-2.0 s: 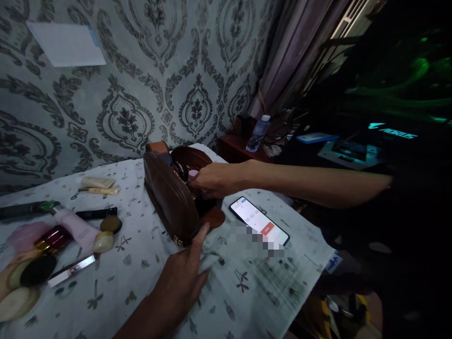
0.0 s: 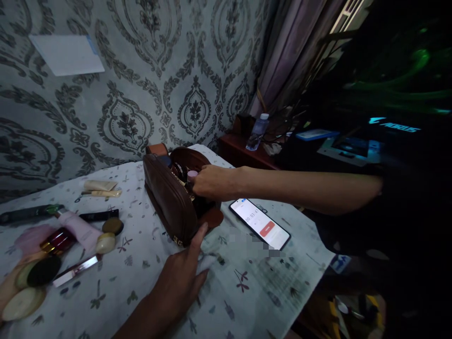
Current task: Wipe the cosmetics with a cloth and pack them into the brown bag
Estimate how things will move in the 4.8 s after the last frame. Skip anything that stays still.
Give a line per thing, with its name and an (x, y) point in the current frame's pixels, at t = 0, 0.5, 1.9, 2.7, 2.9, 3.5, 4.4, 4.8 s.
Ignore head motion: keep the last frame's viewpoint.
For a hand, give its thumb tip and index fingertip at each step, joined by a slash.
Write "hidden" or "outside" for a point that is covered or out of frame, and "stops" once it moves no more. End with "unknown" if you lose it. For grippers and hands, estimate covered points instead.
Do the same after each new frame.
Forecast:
white wiping cloth: (205, 264) (203, 264) (203, 265) (167, 278) (144, 295) (113, 300) (70, 308) (81, 301)
slim cream and gold cosmetic stick: (103, 193) (103, 193) (103, 193) (103, 193) (103, 193) (103, 193) (94, 194) (94, 197)
left hand: (201, 271)/(205, 224) (200, 272)/(204, 224) (204, 264)/(198, 221) (171, 274)/(165, 244) (155, 267)/(147, 245) (90, 297)/(90, 269) (80, 303)/(77, 311) (87, 302)/(85, 306)
right hand: (202, 192)/(205, 193) (205, 193)/(201, 193) (218, 271)/(229, 275) (203, 254)/(195, 236) (169, 330)/(156, 320) outside (101, 192)/(103, 182) (102, 195)/(98, 188)

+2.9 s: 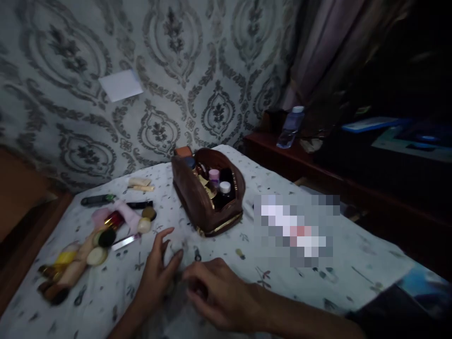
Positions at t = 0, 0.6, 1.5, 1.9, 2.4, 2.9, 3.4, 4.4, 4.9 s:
white wiping cloth: (172, 268) (150, 268) (123, 267) (129, 265) (130, 265) stops
slim cream and gold cosmetic stick: (141, 188) (141, 188) (136, 190) (136, 192) (146, 197) (141, 198) (139, 198) hidden hidden
cream squeeze tube: (139, 182) (139, 182) (139, 182) (139, 182) (139, 189) stops
left hand: (180, 249)/(174, 231) (135, 261)/(134, 243) (129, 265)/(127, 270) (132, 267)/(131, 269) (133, 267)/(133, 268) (135, 270)/(133, 269) (136, 270)/(134, 269) stops
right hand: (189, 296)/(180, 286) (113, 310)/(100, 307) (141, 188)/(142, 180) (142, 191)/(138, 185) (142, 192)/(146, 190) (141, 193)/(144, 186) (141, 197)/(146, 193) (119, 204)/(122, 200) (125, 211)/(119, 204)

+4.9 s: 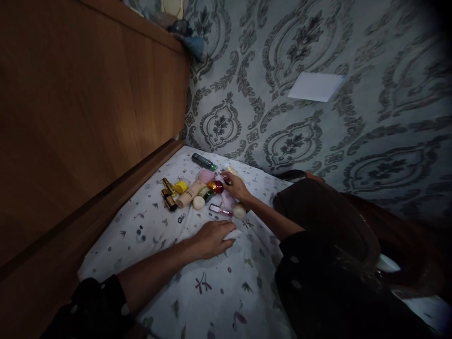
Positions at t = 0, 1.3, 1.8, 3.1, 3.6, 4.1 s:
white wiping cloth: (230, 235) (229, 234) (220, 226) hidden hidden (223, 232)
left hand: (232, 241)/(233, 239) (241, 236)/(233, 231) (231, 226)/(220, 216) unknown
right hand: (222, 183)/(220, 174) (233, 212)/(234, 201) (233, 217)/(234, 212) stops

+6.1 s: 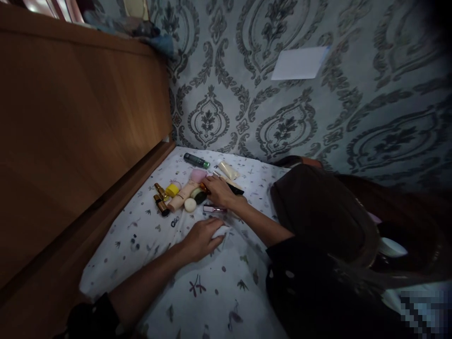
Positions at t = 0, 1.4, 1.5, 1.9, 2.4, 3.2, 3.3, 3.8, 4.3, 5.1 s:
white wiping cloth: (220, 232) (219, 228) (215, 222) (209, 218) (251, 254) (230, 237) (231, 237) (241, 238) (235, 240) (228, 236)
small jar with yellow lid: (173, 189) (188, 179) (206, 188) (244, 233) (242, 235) (239, 238) (240, 238) (244, 234) (238, 241) (241, 240)
red jar with gold lid: (206, 186) hidden hidden (213, 194) stops
left hand: (222, 234)/(225, 234) (221, 233)/(226, 226) (219, 225)/(223, 220) (211, 214)/(208, 205) (242, 259)/(261, 247) (233, 234)/(236, 227) (233, 235)/(235, 228) (234, 244)/(241, 238) (237, 237)/(238, 236) (238, 243)/(230, 235)
right hand: (208, 194)/(202, 188) (182, 175)/(178, 172) (204, 177)/(197, 181) (237, 242)/(243, 224) (240, 246)/(237, 236) (235, 248)/(237, 232) (236, 247)/(238, 232) (238, 244)/(243, 236) (230, 250)/(235, 237) (233, 254)/(236, 228)

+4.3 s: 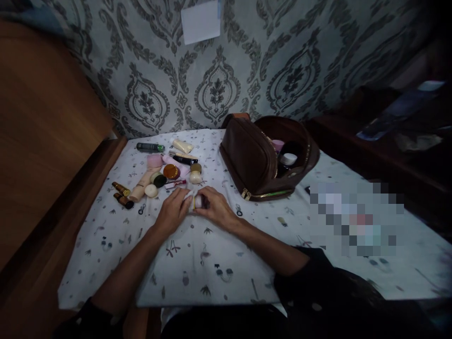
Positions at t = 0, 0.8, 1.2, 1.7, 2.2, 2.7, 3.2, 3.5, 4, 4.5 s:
white wiping cloth: (191, 200) (186, 199) (186, 197) (188, 199) (185, 205) (183, 211) (187, 217) (204, 225) (232, 234) (231, 233)
small jar with yellow lid: (198, 201) (197, 198) (199, 193) (199, 195) (196, 203) (194, 200) (201, 195) (246, 171) (290, 157) hidden
left hand: (191, 197)/(194, 196) (193, 201)/(189, 198) (193, 198)/(191, 187) (187, 197)/(195, 193) (188, 197)/(189, 195) (187, 190)/(187, 196) (195, 200)/(189, 200) (213, 202)/(209, 203) (236, 234)/(238, 226) (236, 232)/(236, 227)
right hand: (193, 209)/(194, 198) (191, 211)/(191, 191) (193, 202)/(197, 186) (194, 204)/(197, 189) (191, 214)/(193, 197) (190, 210)/(196, 192) (194, 204)/(199, 190) (240, 183)/(245, 161) (286, 167)/(283, 151) (277, 172)/(267, 167)

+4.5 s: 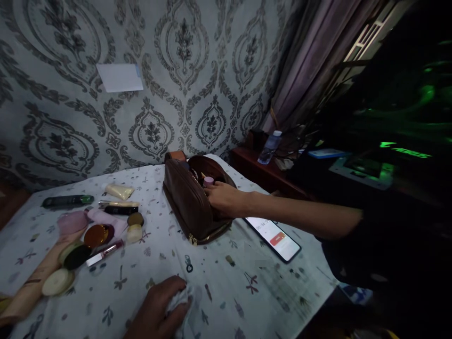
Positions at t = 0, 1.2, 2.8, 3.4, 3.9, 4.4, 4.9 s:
white wiping cloth: (180, 303) (179, 317) (180, 305) (184, 314) (175, 317) (113, 254) (112, 269)
dark bottle with white cap: hidden hidden (223, 195) hidden hidden (214, 199) (214, 199)
left hand: (184, 303)/(186, 288) (185, 301)/(187, 294) (183, 304)/(188, 292) (183, 300)/(187, 291) (182, 300)/(183, 296) (114, 256)/(118, 244) (104, 263)/(105, 249)
right hand: (212, 209)/(204, 205) (215, 210)/(212, 207) (225, 195)/(210, 187) (221, 195)/(222, 196) unknown

